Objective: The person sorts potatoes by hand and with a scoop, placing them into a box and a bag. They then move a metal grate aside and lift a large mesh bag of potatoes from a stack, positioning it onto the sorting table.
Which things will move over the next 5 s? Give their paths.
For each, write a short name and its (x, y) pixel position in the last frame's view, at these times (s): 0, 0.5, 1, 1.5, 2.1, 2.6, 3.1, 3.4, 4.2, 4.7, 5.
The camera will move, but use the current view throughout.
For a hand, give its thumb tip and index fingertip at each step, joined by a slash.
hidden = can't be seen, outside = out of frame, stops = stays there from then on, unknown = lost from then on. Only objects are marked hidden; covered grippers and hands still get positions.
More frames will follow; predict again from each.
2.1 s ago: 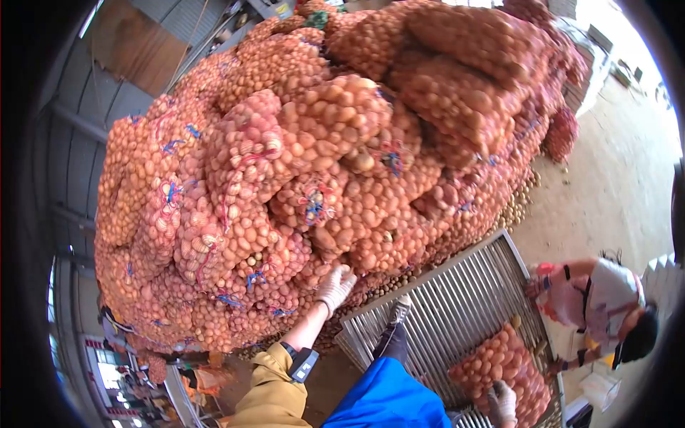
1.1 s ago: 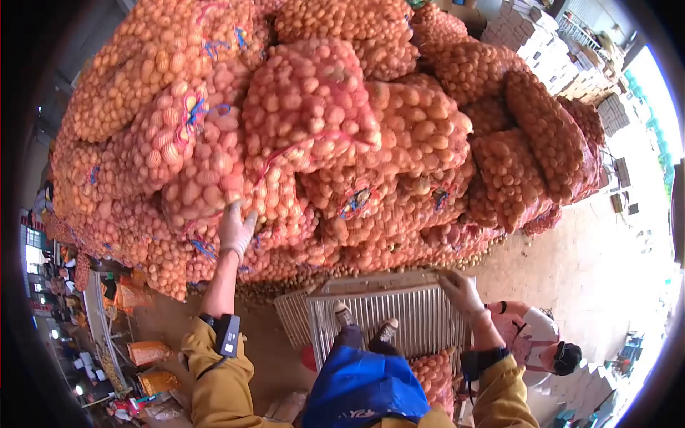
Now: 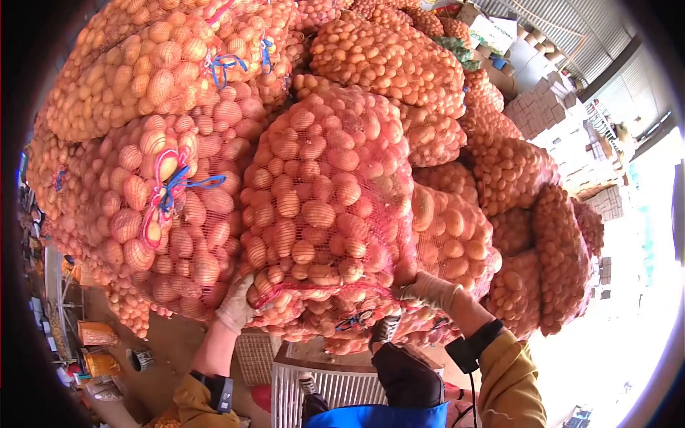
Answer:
pink-red mesh bag of potatoes: (326, 196) (327, 197) (336, 202) (333, 199) (331, 204) (332, 202) (321, 233) (319, 234) (308, 260) (302, 287) (333, 375)
left hand: (253, 272)/(264, 264) (266, 292)/(262, 276) (278, 317)/(278, 314) (287, 289)/(276, 282) (274, 312)/(275, 307) (274, 298)/(272, 298) (269, 355)/(268, 347) (292, 347)/(286, 342) (276, 381)/(276, 372) (286, 399)/(281, 393) outside
right hand: (392, 295)/(392, 291) (386, 293)/(390, 286) (415, 328)/(416, 326) (397, 298)/(405, 295) (402, 332)/(406, 331) (393, 332)/(400, 328) (377, 422)/(376, 418) (358, 395)/(361, 391) outside outside outside

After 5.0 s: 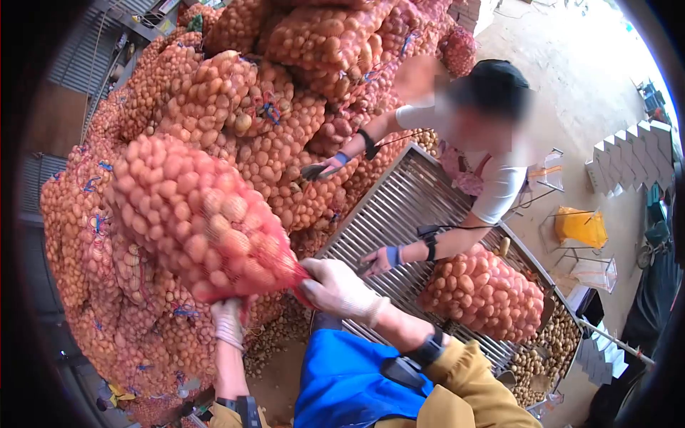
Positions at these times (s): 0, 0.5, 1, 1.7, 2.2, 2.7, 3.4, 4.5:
pink-red mesh bag of potatoes: (201, 219) (437, 319) (434, 307) stops
orange mesh potato bag with blue tie: (209, 98) (209, 98) (209, 98) (209, 98) (209, 98) (209, 98) (209, 98) (205, 130)
left hand: (239, 290)/(234, 283) (454, 378)/(448, 376) (429, 336)/(426, 334) (311, 348)/(304, 341) (311, 337)/(305, 329) (140, 226)/(129, 219) (126, 230)/(117, 230) (122, 215)/(113, 215)
right hand: (303, 283)/(303, 279) (488, 364)/(490, 368) (525, 351)/(533, 340) (481, 346)/(486, 340) (457, 351)/(460, 351) (359, 305)/(375, 299) (231, 71)/(236, 64) (252, 63)/(259, 67)

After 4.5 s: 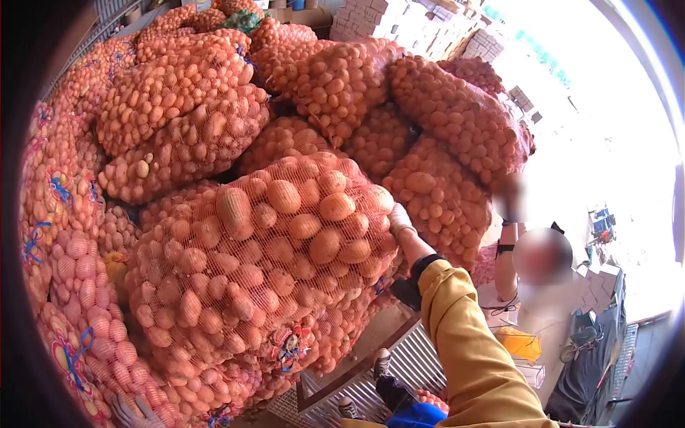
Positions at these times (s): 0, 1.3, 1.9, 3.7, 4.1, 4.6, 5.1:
orange mesh potato bag with blue tie: (262, 251) (294, 279) (312, 278) (325, 278) stops
long orange-red mesh bag of potatoes: (458, 114) (458, 114) (458, 114) (463, 157) (458, 157) (465, 152) (465, 151)
left hand: (133, 386)/(113, 381) (173, 371)/(145, 358) (366, 242)/(352, 225) (365, 235)/(354, 216) stops
right hand: (380, 203)/(378, 207) (407, 320)/(406, 314) (524, 192)/(522, 195) (507, 213)/(501, 213) (498, 220)/(497, 220) (522, 204)/(515, 200) (513, 211)/(512, 212)

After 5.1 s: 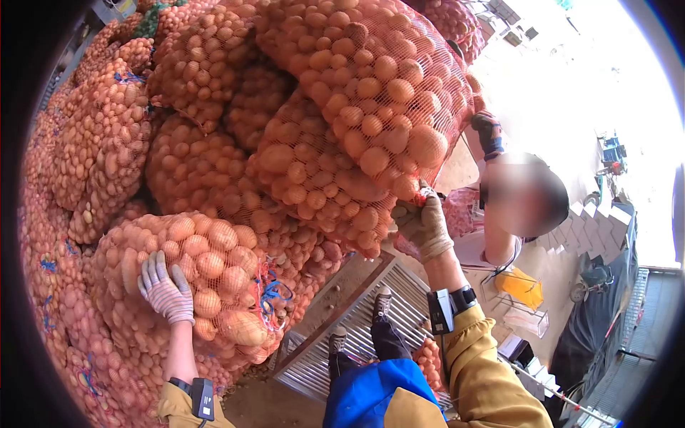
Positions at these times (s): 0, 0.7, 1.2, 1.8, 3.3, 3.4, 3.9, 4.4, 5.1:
long orange-red mesh bag of potatoes: (369, 83) (363, 148) (366, 159) (364, 154) (381, 154) (376, 146) (376, 143) (361, 134) (363, 140)
left hand: (174, 266)/(159, 252) (176, 260)/(162, 250) (174, 259)/(161, 248) (172, 259)/(160, 248) (377, 284)/(374, 282) (395, 249)/(404, 259) (367, 262)/(381, 277) (348, 240)/(355, 245) (365, 261)/(363, 266)
right hand: (420, 180)/(414, 182) (380, 216)/(368, 217) (383, 194)/(371, 207) (376, 216)/(367, 234) (407, 270)/(394, 279) (412, 264)/(396, 270) (404, 290)/(386, 297) (376, 274)/(361, 278) (374, 278)/(358, 286)

